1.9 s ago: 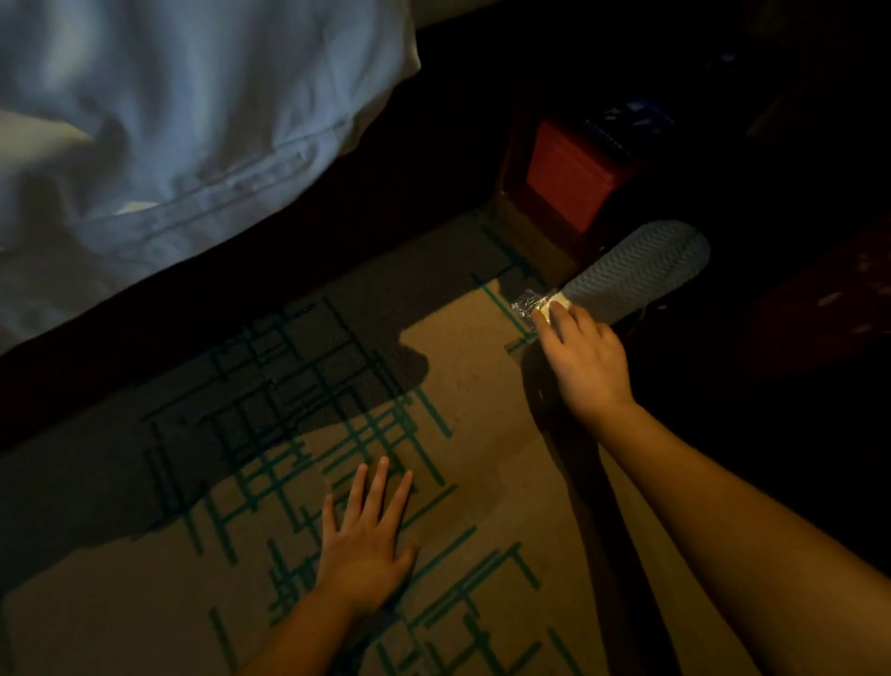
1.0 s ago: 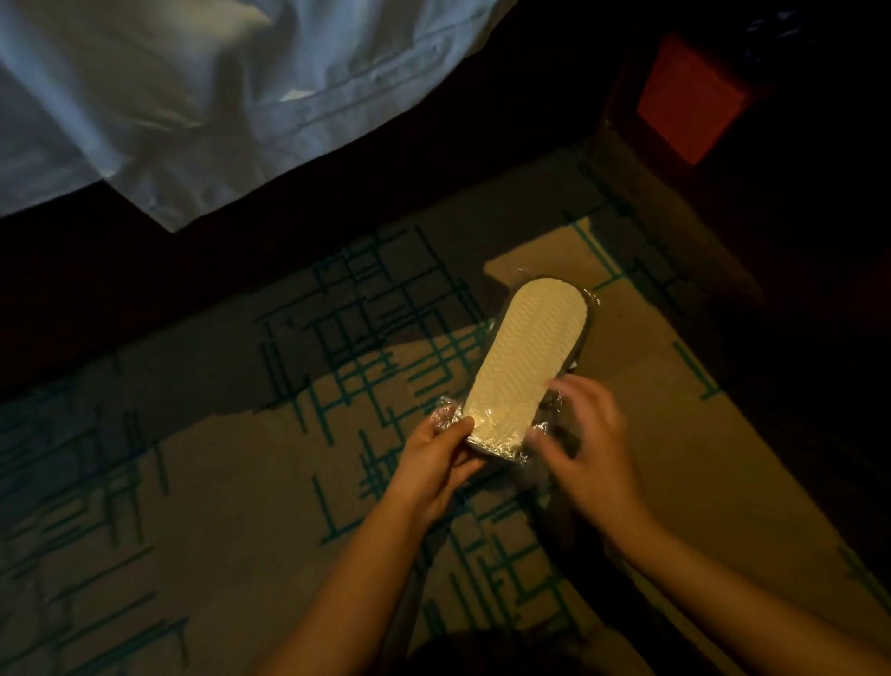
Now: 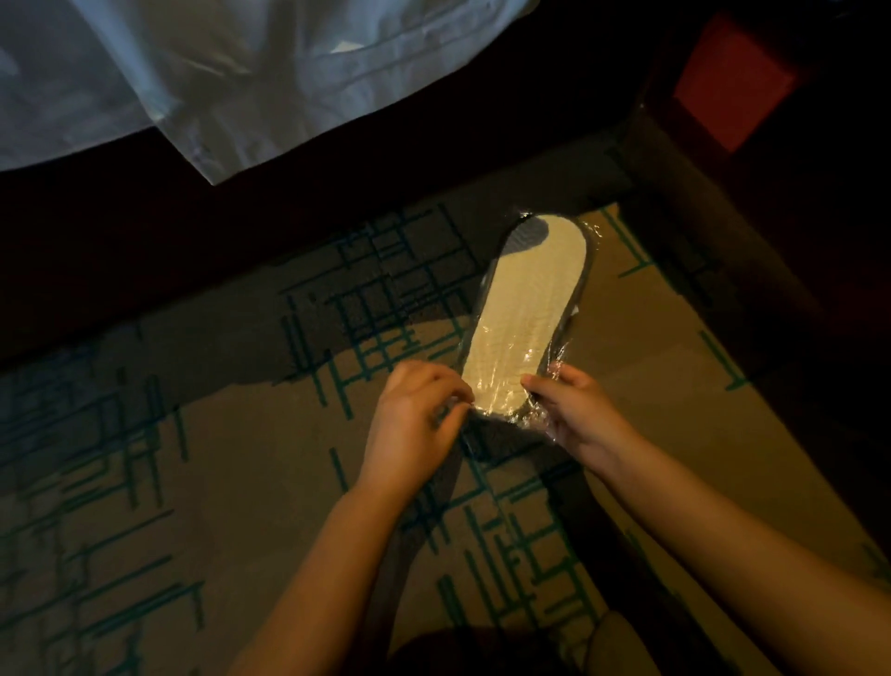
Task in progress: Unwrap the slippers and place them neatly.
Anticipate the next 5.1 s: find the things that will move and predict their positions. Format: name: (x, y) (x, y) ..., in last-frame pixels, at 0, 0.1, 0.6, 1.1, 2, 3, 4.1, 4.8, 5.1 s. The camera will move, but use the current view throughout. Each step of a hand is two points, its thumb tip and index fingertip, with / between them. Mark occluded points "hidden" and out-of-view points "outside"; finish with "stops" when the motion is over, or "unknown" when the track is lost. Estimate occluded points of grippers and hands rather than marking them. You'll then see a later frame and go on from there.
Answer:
white slipper with grey trim: (525, 312) (537, 312) (464, 311) (387, 357) (478, 383) (434, 373) (454, 392) (430, 366) (407, 364)
white slipper with grey trim: hidden hidden hidden hidden hidden (425, 407) (457, 426) (457, 366) (446, 367)
clear plastic wrapper: (525, 321) (535, 321) (467, 327) (400, 369) (265, 361) (238, 383) (202, 399) stops
left hand: (467, 400)/(470, 393) (476, 417)/(479, 406) (405, 375)/(412, 377) (418, 398)/(421, 395) (331, 391)/(331, 386) (325, 495)/(297, 449) (403, 443)/(405, 407) (465, 445)/(442, 399) (440, 437)/(418, 391)
right hand: (516, 380)/(526, 362) (528, 372)/(533, 365) (514, 386)/(504, 363) (500, 406)/(497, 405) (589, 391)/(577, 377) (531, 399)/(523, 383) (554, 380)/(550, 376) (469, 429)/(470, 387) (482, 410)/(481, 370)

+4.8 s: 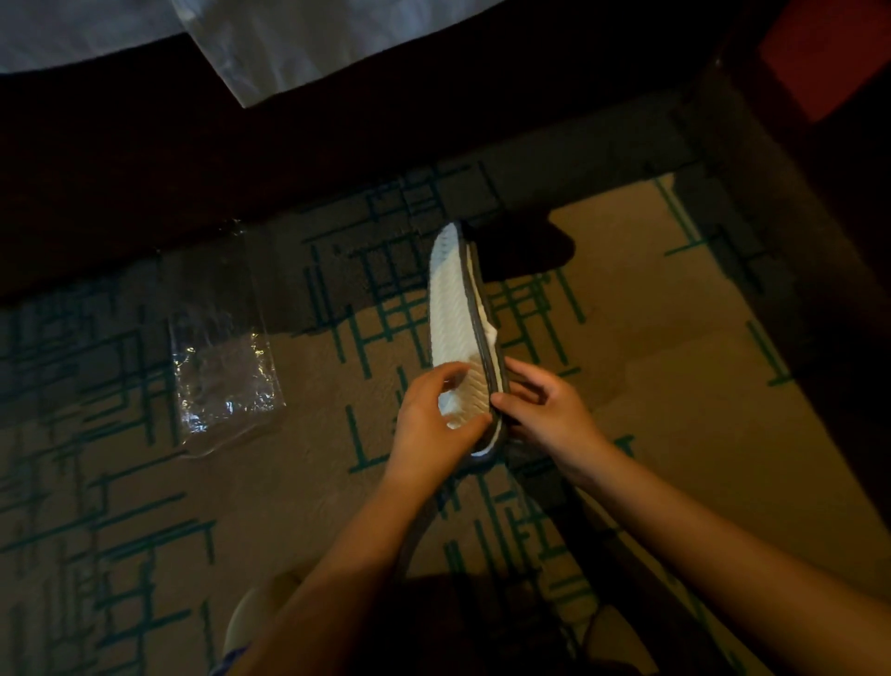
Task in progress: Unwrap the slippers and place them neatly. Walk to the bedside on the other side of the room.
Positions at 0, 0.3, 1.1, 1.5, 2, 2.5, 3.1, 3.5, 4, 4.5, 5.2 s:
white slipper with grey trim: (457, 332) (435, 327) (424, 359) (425, 357) (412, 316) (409, 302) (404, 286) (403, 285) (402, 283) stops
white slipper with grey trim: (486, 334) (474, 334) (521, 325) (506, 330) (491, 290) (489, 268) (482, 253) (481, 251) (480, 250) stops
left hand: (487, 415)/(466, 367) (463, 405)/(443, 356) (469, 455)/(449, 384) (456, 461)/(442, 397) (442, 416)/(425, 359) (443, 398)/(424, 347) (439, 379)/(420, 332) (434, 382)/(422, 341) (437, 367)/(419, 331) (408, 417)/(398, 400) unknown
right hand: (492, 400)/(496, 357) (508, 382)/(510, 341) (514, 436)/(506, 381) (527, 435)/(504, 387) (503, 383)/(482, 340) (509, 371)/(490, 335) (509, 355)/(489, 324) (521, 355)/(496, 328) (510, 359)/(496, 329) (520, 377)/(537, 366) unknown

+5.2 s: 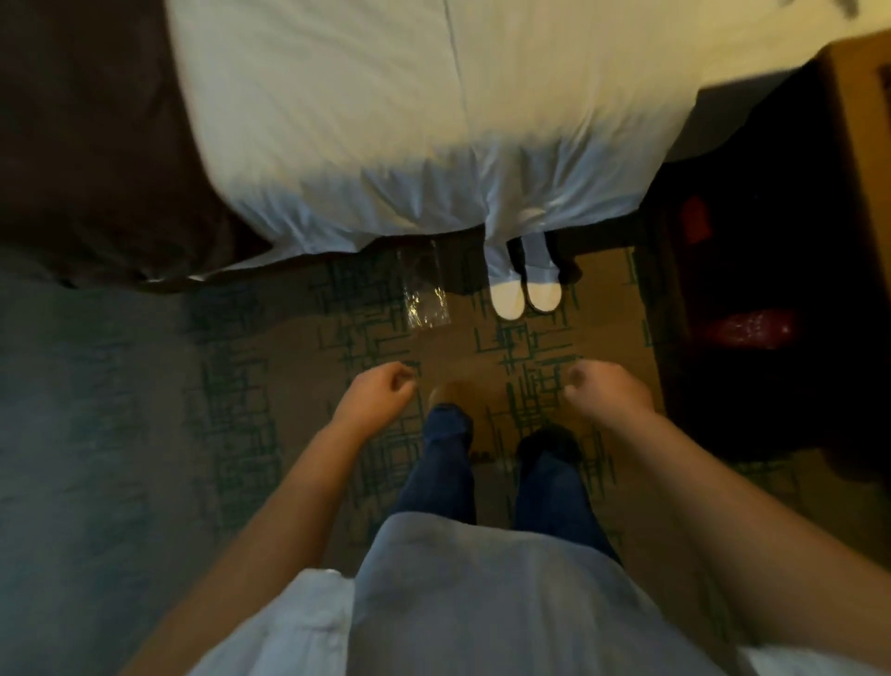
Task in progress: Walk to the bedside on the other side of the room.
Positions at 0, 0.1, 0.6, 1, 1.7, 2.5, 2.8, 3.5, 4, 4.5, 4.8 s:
left hand: (412, 380)/(413, 372) (384, 399)/(385, 386) (364, 600)/(369, 587) outside outside outside outside outside outside outside outside
right hand: (566, 382)/(567, 373) (561, 383)/(563, 370) (530, 446)/(528, 430) (473, 500)/(480, 496) (226, 552)/(238, 545) outside outside outside outside outside outside

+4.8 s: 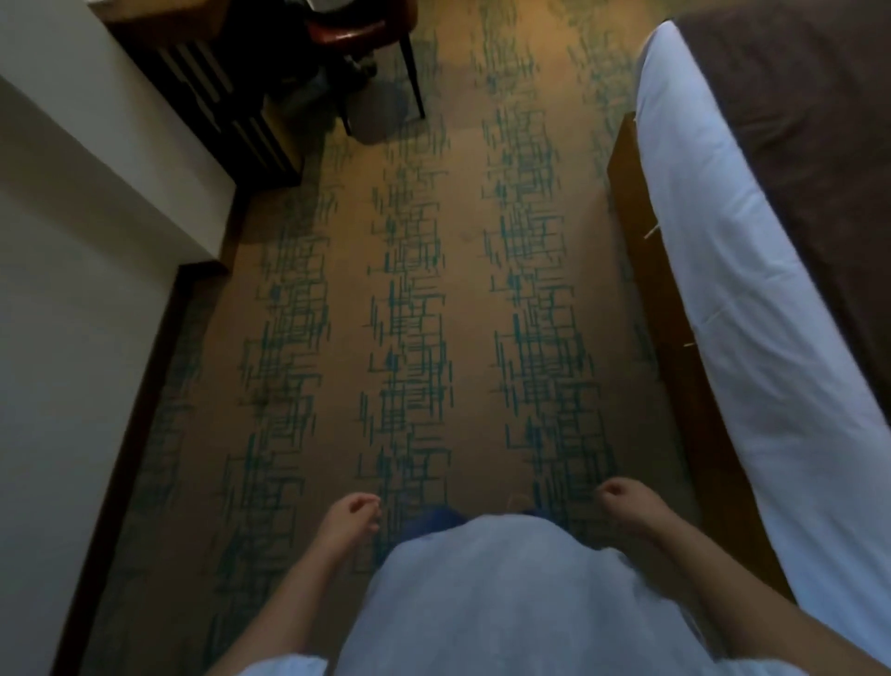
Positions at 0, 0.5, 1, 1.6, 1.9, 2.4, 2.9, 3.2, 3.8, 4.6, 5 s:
left hand: (372, 507)/(378, 506) (372, 283)/(378, 283) (416, 113)/(421, 122) (477, 40)/(479, 50) outside outside outside outside outside outside outside
right hand: (602, 494)/(597, 499) (539, 257)/(536, 266) (550, 188)/(545, 196) (605, 30)/(601, 44) outside/(612, 3) outside outside outside outside outside outside

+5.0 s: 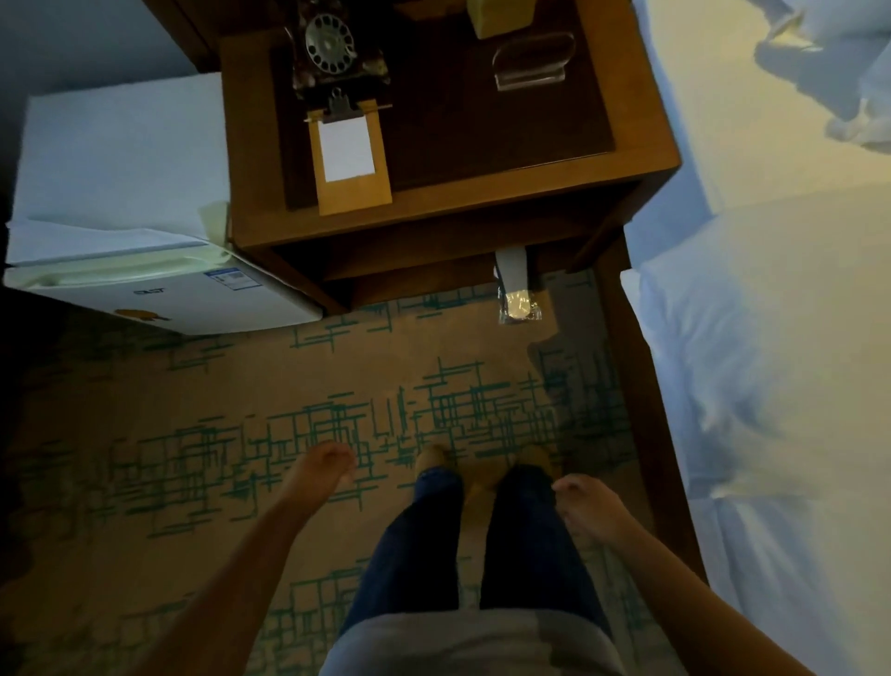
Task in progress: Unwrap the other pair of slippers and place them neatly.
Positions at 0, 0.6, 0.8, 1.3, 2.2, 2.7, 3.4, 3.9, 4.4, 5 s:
white slipper with grey trim: (515, 282) (515, 282) (515, 282) (513, 277) (497, 343) (498, 342) (494, 341) (484, 350) (479, 352) (449, 337)
clear plastic wrapper: (517, 287) (517, 287) (517, 287) (514, 283) (496, 345) (497, 345) (493, 346) (485, 355) (479, 358) (456, 346)
left hand: (350, 453)/(359, 467) (440, 349)/(432, 341) (454, 338)/(445, 325) (463, 363)/(451, 337) (474, 381)/(474, 367) (474, 374)/(475, 375) (469, 399)/(471, 395) (480, 364)/(480, 368) (477, 366)/(475, 368) (456, 354)/(456, 354)
right hand: (557, 494)/(547, 498) (517, 353)/(517, 338) (517, 342)/(516, 320) (518, 329)/(505, 304) (496, 374)/(489, 356) (495, 370)/(489, 354) (497, 368)/(488, 353) (494, 376)/(481, 357) (490, 377)/(479, 361) (490, 360)/(488, 355)

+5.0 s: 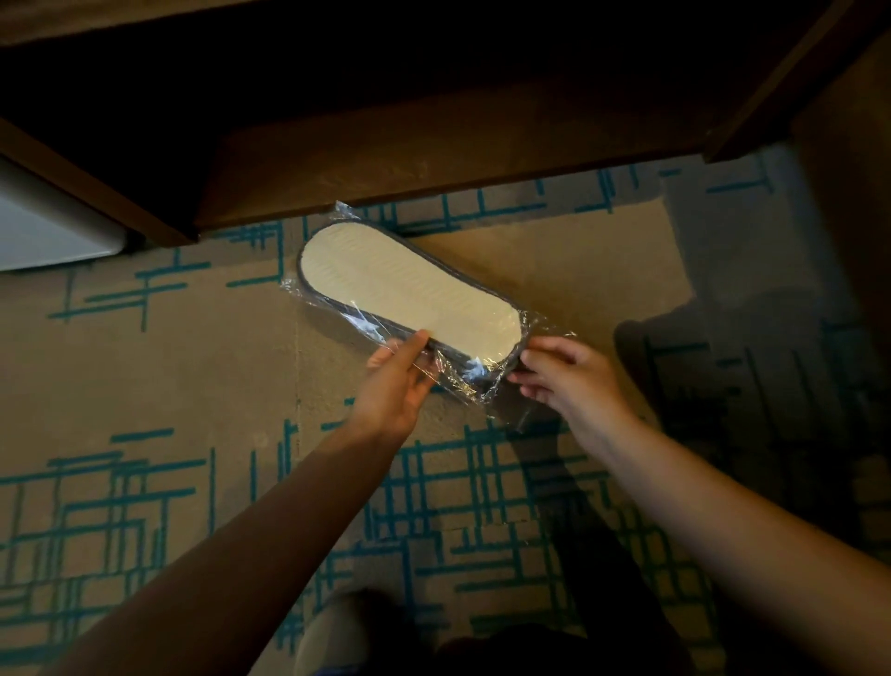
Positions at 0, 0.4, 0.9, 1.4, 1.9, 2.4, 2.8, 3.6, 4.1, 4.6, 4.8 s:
white slipper with grey trim: (409, 290) (394, 289) (467, 313) (494, 314) (524, 270) (529, 329) (543, 330) (537, 324) (549, 341) (559, 345) (567, 348)
white slipper with grey trim: hidden hidden (468, 350) (491, 354) (515, 311) (531, 349) (556, 350) (660, 347) (581, 418) (593, 426) (593, 428)
clear plastic wrapper: (420, 307) (406, 305) (255, 308) (284, 286) (268, 274) stops
left hand: (425, 337)/(425, 338) (406, 330)/(406, 329) (297, 335)/(315, 333) (374, 368)/(362, 326) (341, 316)/(328, 272) (420, 362)/(430, 334) (479, 403)/(482, 358) (455, 363)/(461, 359) (472, 382)/(457, 320) (463, 407)/(508, 364) (446, 411)/(497, 373)
right hand: (521, 357)/(516, 342) (494, 342)/(496, 317) (580, 331)/(580, 312) (606, 339)/(601, 318) (639, 320)/(646, 294) (656, 313)/(625, 322) (536, 354)/(552, 339) (641, 396)/(678, 375) (529, 494)/(586, 449) (518, 482)/(522, 409) (484, 478)/(523, 408)

